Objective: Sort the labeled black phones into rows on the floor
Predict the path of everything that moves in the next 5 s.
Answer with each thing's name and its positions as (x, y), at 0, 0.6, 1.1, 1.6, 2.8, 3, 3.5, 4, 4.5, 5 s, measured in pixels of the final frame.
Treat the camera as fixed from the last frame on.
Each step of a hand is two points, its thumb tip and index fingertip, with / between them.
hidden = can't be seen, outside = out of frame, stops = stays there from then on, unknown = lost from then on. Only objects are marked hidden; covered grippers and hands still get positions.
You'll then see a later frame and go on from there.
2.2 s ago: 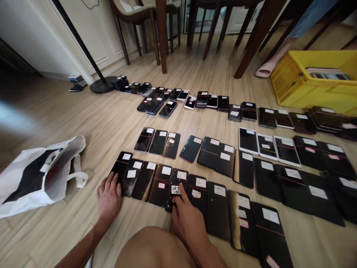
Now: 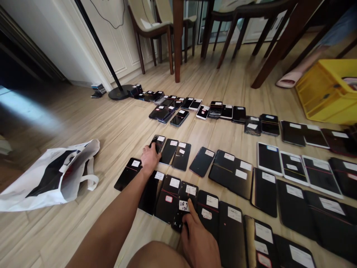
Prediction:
left hand: (159, 153)/(154, 145) (159, 153)/(154, 144) (159, 153)/(154, 144) (159, 153)/(154, 145) (160, 151)/(154, 144) (160, 151)/(153, 144) (160, 150)/(153, 143) (164, 151)/(161, 145) (191, 190)/(194, 185) (187, 194)/(195, 186)
right hand: (189, 226)/(182, 226) (188, 226)/(182, 226) (189, 226)/(182, 226) (188, 226)/(182, 227) (190, 229)/(182, 225) (189, 230)/(182, 224) (190, 232)/(180, 219) (187, 234)/(182, 214) (185, 230)/(183, 211) (187, 229)/(183, 210)

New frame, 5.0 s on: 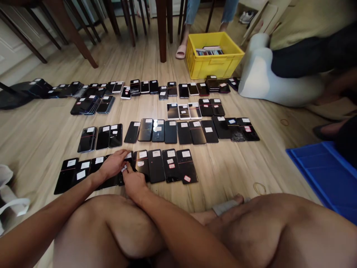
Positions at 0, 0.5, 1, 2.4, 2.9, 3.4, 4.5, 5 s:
black phone with large handwritten label: (127, 168) (127, 168) (127, 168) (146, 167) (169, 184) (169, 181) stops
left hand: (125, 161)/(132, 152) (124, 154)/(130, 150) (125, 155)/(129, 153) (144, 145)/(143, 144) (153, 158)/(177, 167) (154, 157)/(181, 170) (154, 155)/(180, 168) (156, 155)/(179, 165)
right hand: (128, 179)/(125, 171) (128, 179)/(125, 173) (128, 181)/(125, 174) (150, 168)/(147, 165) (180, 175)/(179, 186) (190, 166)/(194, 162) (191, 164)/(194, 164) (191, 165)/(193, 165)

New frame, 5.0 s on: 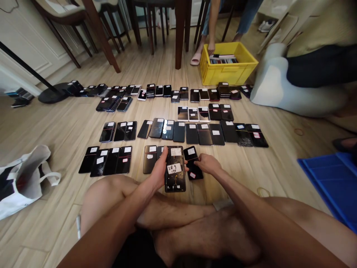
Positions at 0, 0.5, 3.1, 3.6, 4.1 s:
black phone with large handwritten label: (175, 169) (175, 169) (190, 185) (188, 186) (187, 188)
black phone with white label, pink sticker and rubber band: (193, 163) (194, 163) (193, 162) (196, 157) (228, 138)
left hand: (165, 147)/(185, 158) (166, 147)/(184, 158) (201, 171)/(197, 165) (202, 172)/(198, 165) (200, 177)/(193, 164)
right hand: (196, 162)/(198, 163) (197, 162)/(198, 162) (197, 164)/(198, 164) (198, 158)/(201, 160) (232, 136)/(238, 139)

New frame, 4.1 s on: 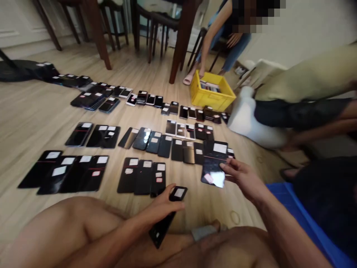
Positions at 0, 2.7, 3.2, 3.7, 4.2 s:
black phone with large handwritten label: (168, 214) (168, 212) (170, 216) (172, 218) (173, 221)
black phone with white label, pink sticker and rubber band: (214, 164) (235, 156) (235, 157) (214, 164) (189, 184)
left hand: (184, 204)/(177, 184) (183, 209)/(177, 185) (184, 213)/(177, 186) (189, 217)/(178, 187) (188, 214)/(181, 189)
right hand: (220, 163)/(223, 166) (245, 158)/(244, 163) (242, 160)/(239, 162) (215, 163)/(219, 164) (192, 185)/(190, 182)

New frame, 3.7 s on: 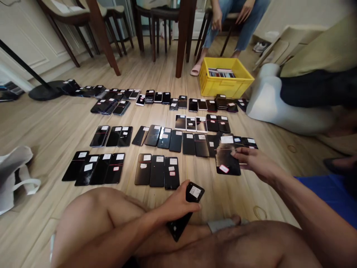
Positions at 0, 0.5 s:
black phone with white label, pink sticker and rubber band: (227, 155) (202, 177)
right hand: (228, 154)/(234, 155) (204, 178)/(203, 176)

